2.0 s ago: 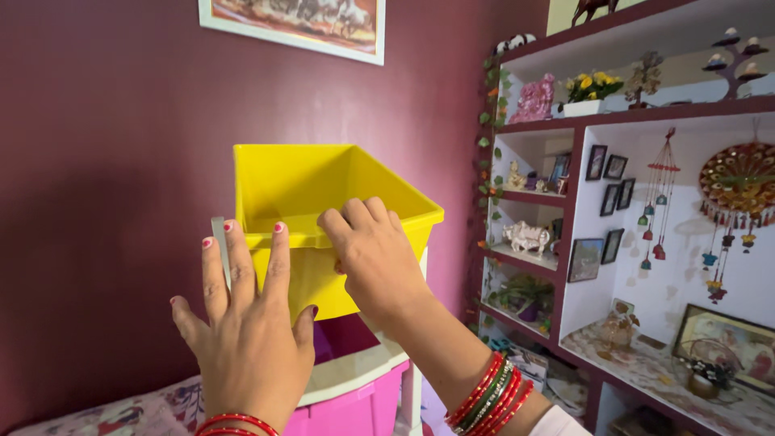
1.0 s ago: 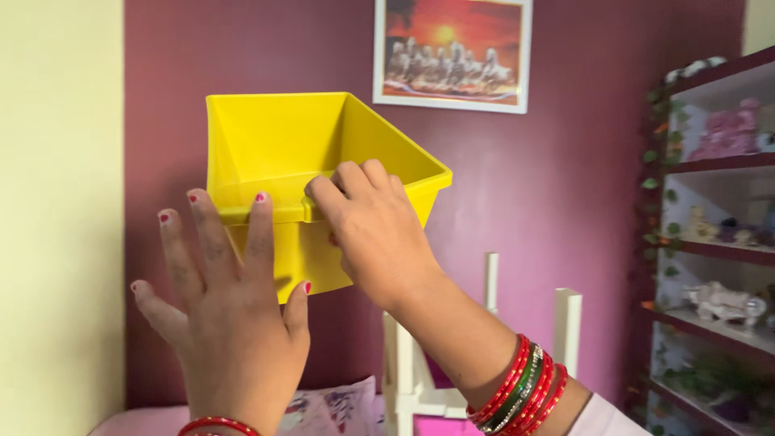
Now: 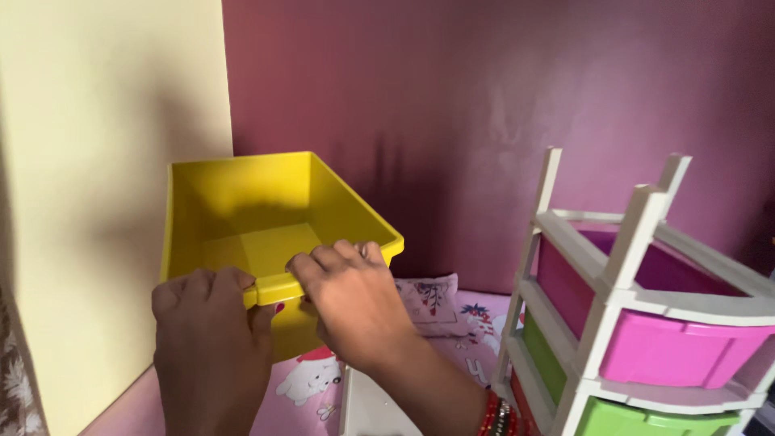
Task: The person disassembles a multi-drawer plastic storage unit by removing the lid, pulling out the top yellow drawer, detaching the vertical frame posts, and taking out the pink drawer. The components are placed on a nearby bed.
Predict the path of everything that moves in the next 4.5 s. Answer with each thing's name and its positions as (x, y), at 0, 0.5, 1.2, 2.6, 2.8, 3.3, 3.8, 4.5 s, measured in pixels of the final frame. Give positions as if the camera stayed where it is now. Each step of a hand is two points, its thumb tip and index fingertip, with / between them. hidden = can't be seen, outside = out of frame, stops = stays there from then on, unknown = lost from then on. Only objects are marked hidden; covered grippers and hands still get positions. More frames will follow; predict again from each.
yellow plastic drawer: (269, 240) (265, 286) (306, 327) (313, 367) (313, 366) (317, 357) stops
left hand: (269, 309)/(245, 284) (258, 341)/(258, 323) (291, 370)/(293, 361) (294, 434)/(299, 428) (299, 431)/(302, 407) (318, 392)/(312, 361) (350, 362)/(346, 324) (523, 334)/(510, 291)
right hand: (315, 303)/(300, 275) (280, 333)/(273, 321) (315, 367)/(305, 354) (321, 430)/(312, 419) (320, 421)/(313, 399) (318, 389)/(318, 362) (345, 353)/(353, 326) (528, 340)/(534, 299)

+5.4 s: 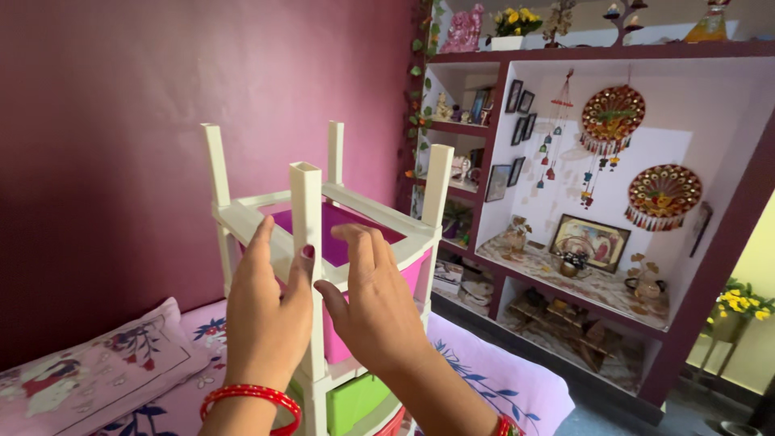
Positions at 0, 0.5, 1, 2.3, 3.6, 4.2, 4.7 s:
white plastic frame post: (308, 220) (308, 209) (297, 209) (299, 198) (279, 189) (225, 337) outside
left hand: (308, 253)/(268, 222) (330, 226)/(293, 206) (329, 223)/(289, 213) (324, 182)/(316, 194) (296, 160)/(297, 182) (222, 282)/(245, 305) outside
right hand: (318, 288)/(339, 231) (330, 268)/(324, 233) (327, 265)/(320, 256) (331, 278)/(322, 260) (314, 292)/(303, 243) (259, 326)/(237, 301) outside

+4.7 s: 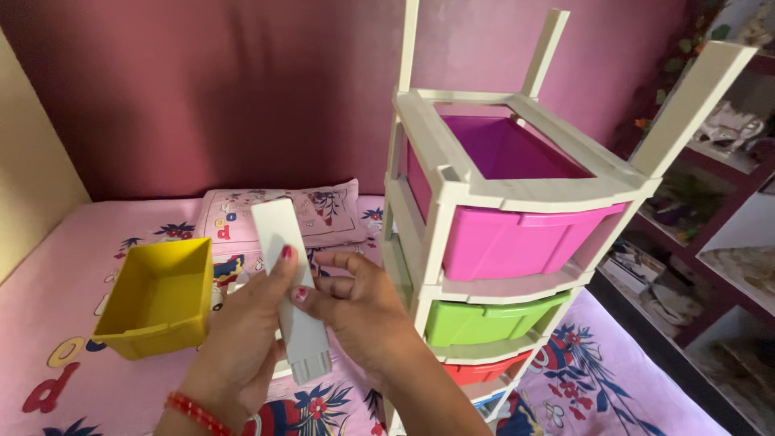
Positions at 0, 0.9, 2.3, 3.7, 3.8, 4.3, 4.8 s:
white plastic frame post: (292, 291) (296, 343) (324, 401) (324, 390) (324, 390) hidden hidden
left hand: (284, 257)/(309, 277) (292, 341)/(303, 335) (321, 398)/(319, 394) (323, 351)/(323, 348) (325, 342)/(325, 338) (384, 294)/(387, 280) (536, 247)/(533, 229)
right hand: (298, 294)/(313, 263) (303, 346)/(305, 336) (327, 403)/(332, 398) (330, 361)/(333, 353) (334, 351)/(337, 343) (392, 301)/(388, 291) (554, 254)/(541, 242)

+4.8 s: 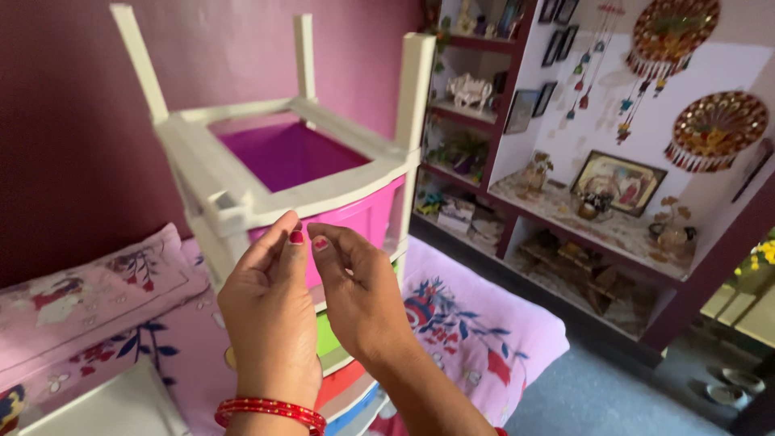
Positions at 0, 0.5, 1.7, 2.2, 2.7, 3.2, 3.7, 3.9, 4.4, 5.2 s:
white plastic frame post: (413, 93) (413, 93) (323, 63) (296, 71) (303, 66) (302, 62) (298, 61) (294, 19) (276, 75) (53, 294)
left hand: (297, 239)/(295, 219) (400, 144)/(387, 125) (363, 75)/(311, 77) (333, 71)/(322, 95) (338, 61)/(329, 88) (337, 53)/(328, 83) (334, 49)/(324, 74) (333, 31)/(321, 57) (298, 53)/(310, 94) (78, 336)/(113, 325)
right hand: (319, 241)/(310, 231) (428, 135)/(412, 130) (345, 125)/(331, 101) (327, 143)/(315, 113) (324, 144)/(312, 118) (332, 138)/(321, 115) (337, 126)/(325, 104) (343, 104)/(329, 76) (329, 111)/(301, 116) (158, 312)/(120, 349)

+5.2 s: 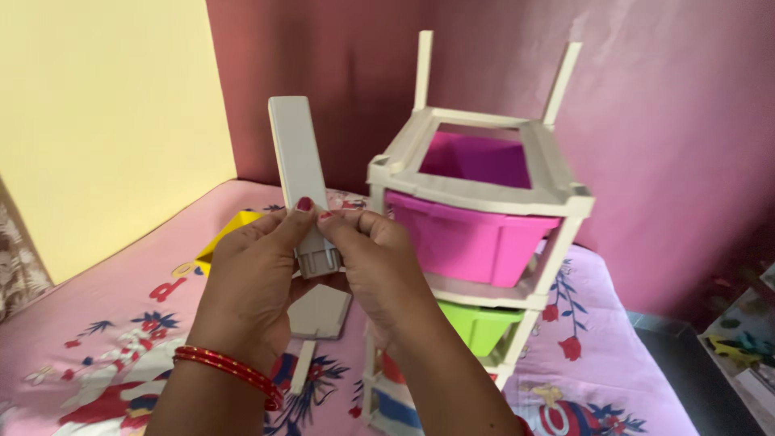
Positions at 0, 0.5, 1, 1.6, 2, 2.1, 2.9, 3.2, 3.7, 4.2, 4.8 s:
white plastic frame post: (303, 185) (174, 233) (191, 222) (223, 236) (253, 267) (259, 273) (302, 346) (305, 355) (308, 358) (310, 344) (310, 344)
left hand: (302, 207)/(317, 214) (174, 252)/(200, 257) (190, 231)/(207, 240) (218, 245)/(230, 246) (246, 273)/(254, 271) (252, 279)/(261, 278) (296, 356)/(297, 353) (298, 366)/(299, 363) (301, 373)/(302, 370) (301, 352)/(296, 348) (293, 301)/(292, 306)
right hand: (328, 215)/(314, 226) (193, 257)/(196, 252) (204, 227)/(201, 235) (229, 241)/(229, 250) (253, 273)/(255, 279) (260, 277)/(261, 285) (303, 349)/(306, 353) (306, 359)/(311, 359) (307, 364)/(308, 366) (307, 349)/(313, 346) (296, 301)/(304, 299)

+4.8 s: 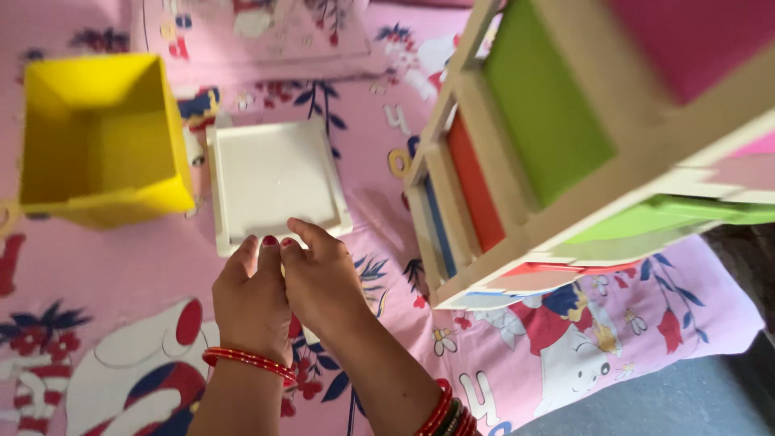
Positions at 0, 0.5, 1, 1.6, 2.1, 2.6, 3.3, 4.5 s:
left hand: (270, 242)/(259, 240) (354, 118)/(362, 116) unknown
right hand: (288, 246)/(290, 226) (434, 120)/(426, 68) unknown

